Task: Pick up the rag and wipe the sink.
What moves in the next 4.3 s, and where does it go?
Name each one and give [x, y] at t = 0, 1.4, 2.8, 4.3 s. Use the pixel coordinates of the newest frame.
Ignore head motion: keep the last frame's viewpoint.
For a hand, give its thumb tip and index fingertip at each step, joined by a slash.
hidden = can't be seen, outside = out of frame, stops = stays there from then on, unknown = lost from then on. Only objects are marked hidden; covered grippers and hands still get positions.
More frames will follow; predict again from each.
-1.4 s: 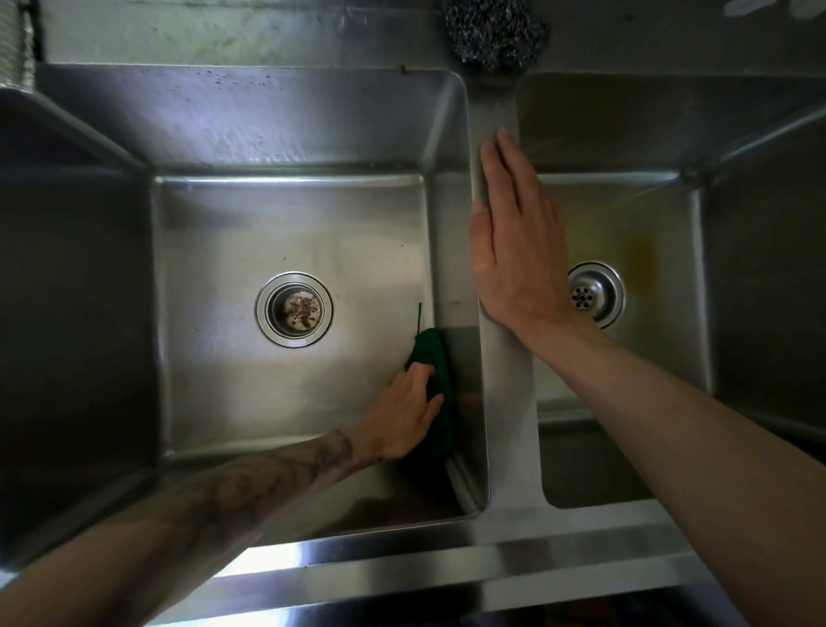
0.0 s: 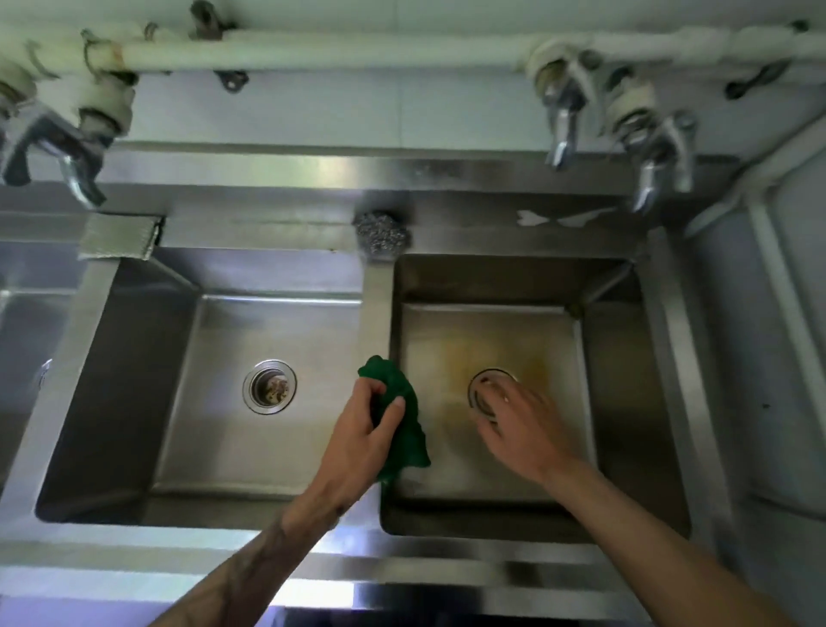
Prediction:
dark green rag: [396, 416] [437, 327] [446, 340] [443, 370]
left hand: [399, 398]/[391, 400] [392, 314]/[383, 282] [393, 316]/[382, 279] [392, 343]/[378, 309]
right hand: [476, 411]/[473, 384] [415, 345]/[413, 318] [405, 357]/[411, 329] [424, 397]/[417, 370]

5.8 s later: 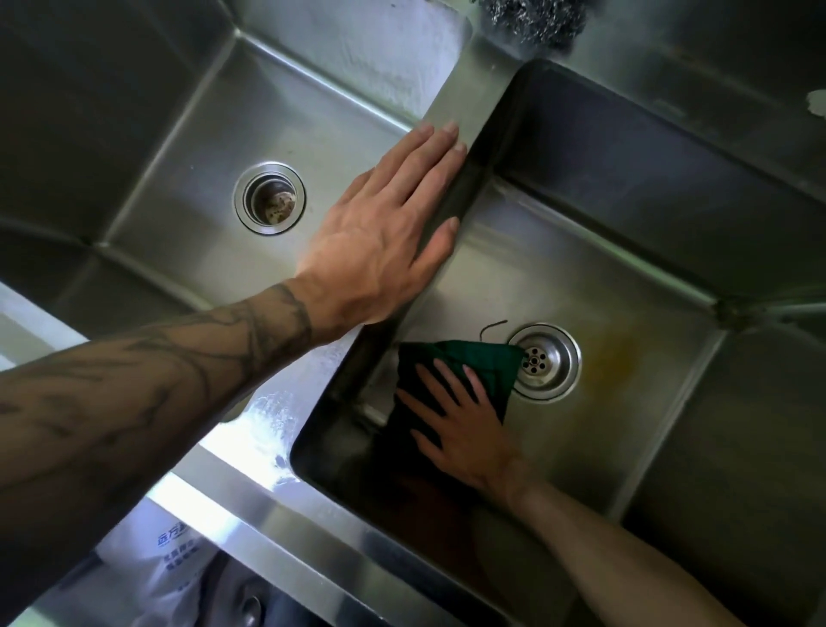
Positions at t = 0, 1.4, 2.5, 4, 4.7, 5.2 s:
dark green rag: [452, 392] [471, 409] [536, 428] [610, 439] [662, 344] [617, 307]
left hand: [452, 215]/[453, 138] [435, 260]/[433, 176] stops
right hand: [414, 425]/[403, 385] [433, 439]/[425, 395] [491, 448]/[497, 403] [570, 420]/[607, 401] [625, 315]/[671, 307] [584, 279]/[625, 270]

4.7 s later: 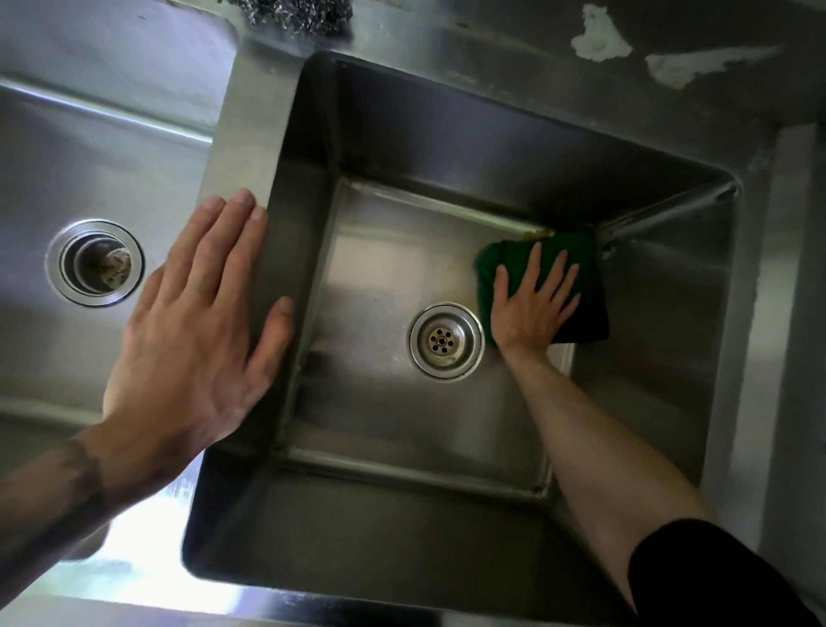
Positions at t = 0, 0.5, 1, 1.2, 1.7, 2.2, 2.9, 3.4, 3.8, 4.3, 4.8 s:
dark green rag: [542, 288] [495, 268] [456, 256] [514, 270] [495, 265] [400, 243] [364, 226] [336, 164] [328, 173] [333, 205] [326, 201]
left hand: [276, 295]/[243, 205] [279, 296]/[249, 206] [280, 295]/[249, 207] [277, 294]/[243, 207] [277, 292]/[244, 202] [278, 294]/[247, 207] [277, 296]/[249, 210] [250, 276]/[248, 210] [253, 273]/[246, 209] [257, 277]/[249, 208] [261, 280]/[249, 211]
right hand: [504, 272]/[540, 252] [458, 250]/[492, 230] [416, 247]/[445, 221] [482, 254]/[511, 232] [461, 253]/[488, 228] [352, 236]/[376, 206] [335, 205]/[351, 186] [332, 144]/[346, 147] [327, 146]/[340, 147] [325, 181]/[337, 180] [326, 169]/[333, 166]

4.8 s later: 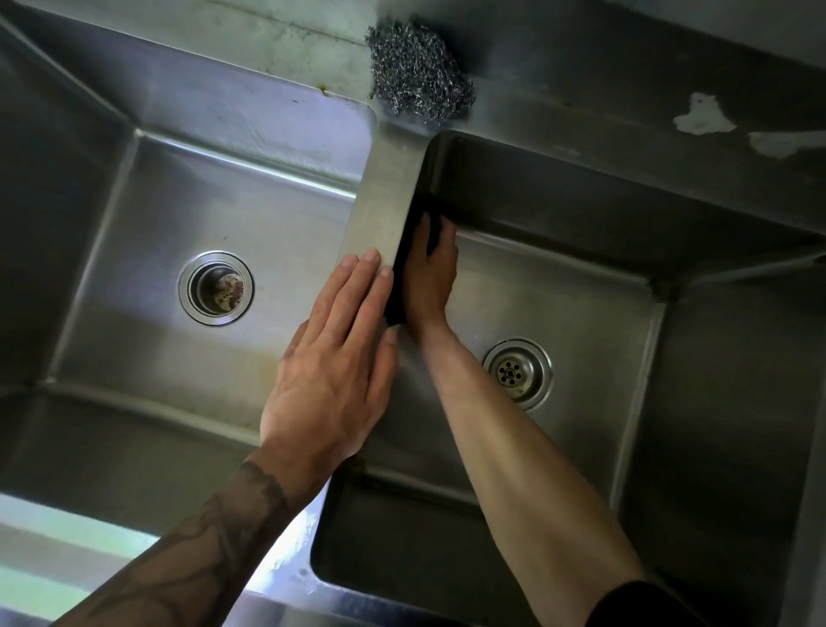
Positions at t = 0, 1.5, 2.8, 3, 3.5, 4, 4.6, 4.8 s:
dark green rag: [419, 246] [397, 320] [375, 389] [368, 433] [359, 525] [402, 533] [424, 515] [438, 549]
left hand: [384, 327]/[378, 268] [383, 326]/[377, 268] [349, 404]/[349, 340] [352, 406]/[348, 342] [354, 407]/[347, 342] [344, 490]/[321, 423] [351, 525]/[314, 458] [352, 525]/[315, 457]
right hand: [425, 220]/[426, 214] [390, 313]/[395, 302] [374, 372]/[376, 358] [358, 402]/[360, 391] [348, 518]/[339, 477] [380, 527]/[375, 511] [407, 504]/[403, 498] [422, 544]/[415, 537]

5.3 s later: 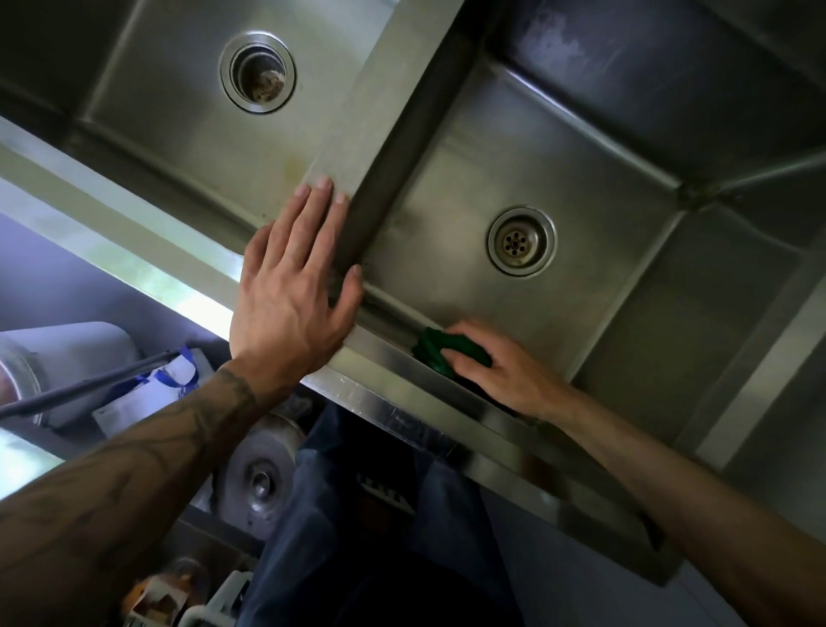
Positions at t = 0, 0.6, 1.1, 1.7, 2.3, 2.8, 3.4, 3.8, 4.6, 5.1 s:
dark green rag: [452, 356] [462, 358] [497, 374] [526, 395] [420, 335] [424, 331] [552, 327] [623, 358] [626, 333] [642, 299]
left hand: [352, 262]/[332, 188] [350, 265]/[330, 189] [354, 266]/[334, 190] [352, 264]/[331, 188] [350, 263]/[330, 186] [354, 265]/[336, 188] [531, 315]/[533, 299] [595, 335]/[593, 324] [640, 309]/[646, 313] [694, 279]/[684, 263]
right hand: [442, 349]/[433, 346] [450, 349]/[445, 345] [484, 366]/[482, 363] [512, 389]/[506, 385] [408, 326]/[403, 325] [411, 317]/[412, 319] [548, 321]/[567, 295] [619, 376]/[649, 336] [766, 333]/[819, 297] [817, 258]/outside

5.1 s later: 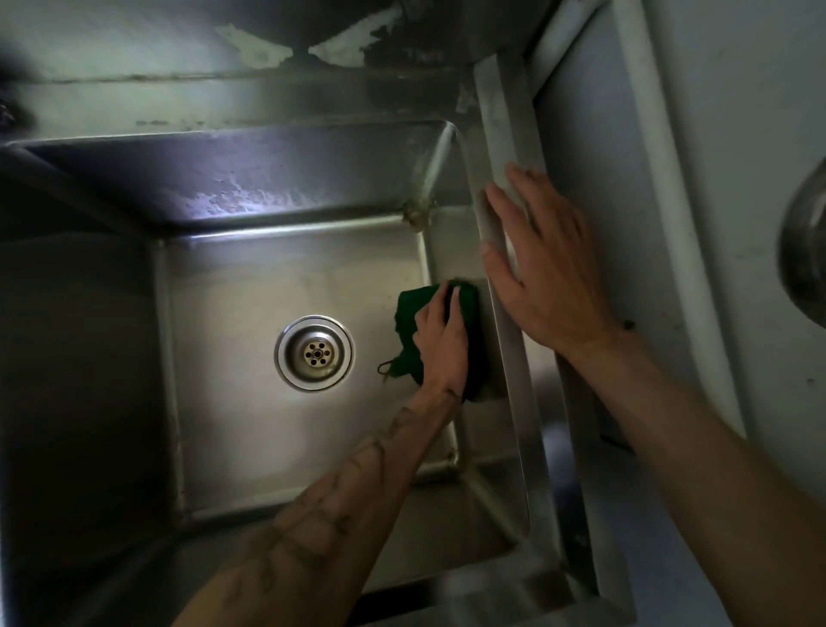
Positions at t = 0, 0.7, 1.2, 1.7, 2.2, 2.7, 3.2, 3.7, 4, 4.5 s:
dark green rag: [436, 334] [444, 250] [449, 223] [449, 186] [445, 195] [441, 270] [441, 300] [451, 322] [448, 318] [445, 346]
left hand: [453, 293]/[444, 278] [453, 235]/[439, 233] [451, 196]/[442, 203] [456, 172]/[440, 189] [448, 186]/[438, 191] [447, 256]/[434, 258] [449, 287]/[435, 285] [452, 311]/[444, 311] [450, 311]/[440, 308] [459, 342]/[445, 331]
right hand: [488, 238]/[499, 183] [503, 233]/[525, 173] stops

